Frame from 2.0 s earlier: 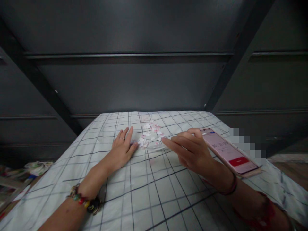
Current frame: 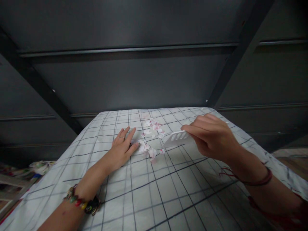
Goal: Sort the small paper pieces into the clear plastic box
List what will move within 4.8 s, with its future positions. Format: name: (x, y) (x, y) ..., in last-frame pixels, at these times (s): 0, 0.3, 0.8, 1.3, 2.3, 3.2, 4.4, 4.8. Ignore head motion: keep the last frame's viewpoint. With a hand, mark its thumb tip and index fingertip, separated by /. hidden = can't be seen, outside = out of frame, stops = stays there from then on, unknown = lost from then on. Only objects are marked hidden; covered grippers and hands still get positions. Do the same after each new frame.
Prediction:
white slotted plastic spatula: (176, 138) (168, 144) (174, 136) (174, 134) (180, 140) (174, 132) (158, 133) (163, 130)
bunch of small white paper pieces: (154, 152) (158, 155) (163, 154) stops
left hand: (137, 143)/(135, 129) (139, 144)/(137, 130) (141, 147)/(141, 133) (152, 158)/(156, 152) (145, 148)/(148, 146) (144, 148)/(148, 146) (142, 146)/(146, 143) (140, 144)/(145, 142)
right hand: (194, 131)/(184, 134) (190, 135)/(175, 137) (192, 131)/(180, 132) (191, 129)/(180, 129) (195, 130)/(185, 134) (196, 126)/(184, 131) (166, 131)/(162, 132) (175, 126)/(166, 129)

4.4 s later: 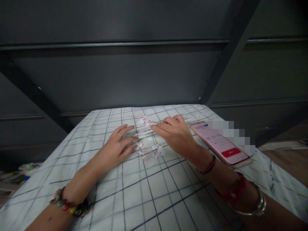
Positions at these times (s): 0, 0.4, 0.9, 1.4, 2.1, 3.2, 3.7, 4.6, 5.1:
white slotted plastic spatula: (149, 131) (154, 128) (156, 128) (157, 132) (154, 134) (161, 132) (168, 133) (164, 133) (164, 134)
right hand: (157, 128)/(154, 130) (166, 123)/(157, 126) (170, 122)/(159, 126) (174, 123)/(163, 130) (169, 125)/(161, 133) (180, 123)/(173, 130) (182, 124)/(174, 131) (179, 125)/(170, 131) (179, 126)/(171, 133)

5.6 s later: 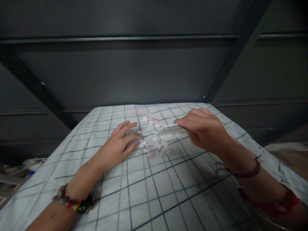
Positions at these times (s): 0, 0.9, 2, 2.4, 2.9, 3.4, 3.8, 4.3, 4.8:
white slotted plastic spatula: (171, 129) (161, 132) (175, 132) (176, 129) (168, 127) (166, 129) (165, 131) (175, 136) (172, 138)
bunch of small white paper pieces: (158, 148) (158, 148) (160, 149) (160, 149) (160, 149) (160, 149) (160, 149) (162, 151) (167, 157)
left hand: (135, 141)/(141, 138) (135, 141)/(141, 138) (135, 140)/(141, 138) (135, 141)/(140, 138) (135, 140)/(141, 138) (135, 140)/(140, 138) (135, 140)/(140, 138) (135, 140)/(140, 138) (140, 147)/(143, 140)
right hand: (186, 123)/(176, 129) (179, 125)/(168, 131) (191, 122)/(182, 130) (191, 120)/(183, 127) (187, 120)/(176, 124) (186, 121)/(177, 129) (185, 121)/(176, 129) (187, 123)/(184, 131) (188, 123)/(185, 132)

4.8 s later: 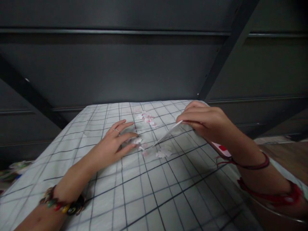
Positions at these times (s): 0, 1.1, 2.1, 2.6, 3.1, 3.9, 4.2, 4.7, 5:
white slotted plastic spatula: (167, 135) (208, 172) (192, 164) (207, 162) (223, 179) (221, 170) (208, 173) (201, 182) outside
bunch of small white paper pieces: (162, 153) (175, 176) (175, 176) (175, 176) (179, 180) (179, 177) (178, 188) (182, 200) outside
left hand: (135, 145)/(139, 138) (140, 173)/(150, 146) (141, 176)/(150, 147) (139, 173)/(150, 147) (139, 172)/(150, 148) (140, 173)/(150, 148) (141, 178)/(152, 151) (145, 192)/(158, 158) (147, 199)/(158, 162)
right hand: (182, 119)/(179, 128) (276, 182)/(233, 179) (224, 154)/(202, 162) (253, 162)/(225, 164) (274, 173)/(241, 178) (262, 163)/(232, 164) (247, 166)/(217, 171) (255, 177)/(216, 180) unknown

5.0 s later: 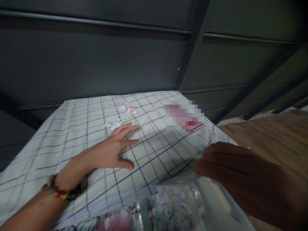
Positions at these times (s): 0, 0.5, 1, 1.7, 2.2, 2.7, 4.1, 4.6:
white slotted plastic spatula: (185, 176) (172, 120) (143, 120) (142, 133) (148, 138) (141, 128) (138, 121) (134, 123)
bunch of small white and pink paper pieces: (113, 125) (113, 125) (123, 131) (123, 131) (123, 131) (123, 132) (124, 130) (124, 132)
left hand: (132, 169)/(140, 143) (132, 165)/(138, 142) (123, 151)/(123, 120) (122, 153)/(122, 122) unknown
right hand: (215, 167)/(193, 179) (185, 114)/(179, 119) (155, 114)/(149, 119) (157, 122)/(154, 131) (163, 125)/(156, 135) (155, 119)/(151, 127) (151, 112)/(142, 117) (150, 115)/(145, 124)

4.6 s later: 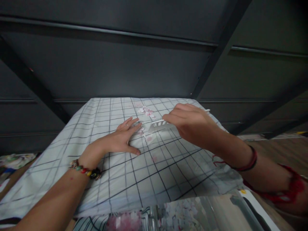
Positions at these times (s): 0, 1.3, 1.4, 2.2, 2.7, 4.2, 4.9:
white slotted plastic spatula: (159, 125) (158, 136) (158, 133) (156, 129) (154, 132) (148, 134) (142, 138)
bunch of small white and pink paper pieces: (146, 133) (143, 133) (144, 133) (144, 130) (142, 131) (135, 128) (137, 129)
left hand: (139, 154)/(141, 124) (140, 155)/(142, 124) (140, 154)/(142, 124) (139, 154)/(143, 123) (139, 155)/(143, 124) (131, 156)/(136, 122) (130, 157)/(135, 124)
right hand: (177, 119)/(169, 127) (174, 127)/(166, 135) (175, 125)/(166, 132) (172, 122)/(166, 131) (171, 124)/(160, 131) (164, 126)/(154, 134) (160, 128)/(156, 139)

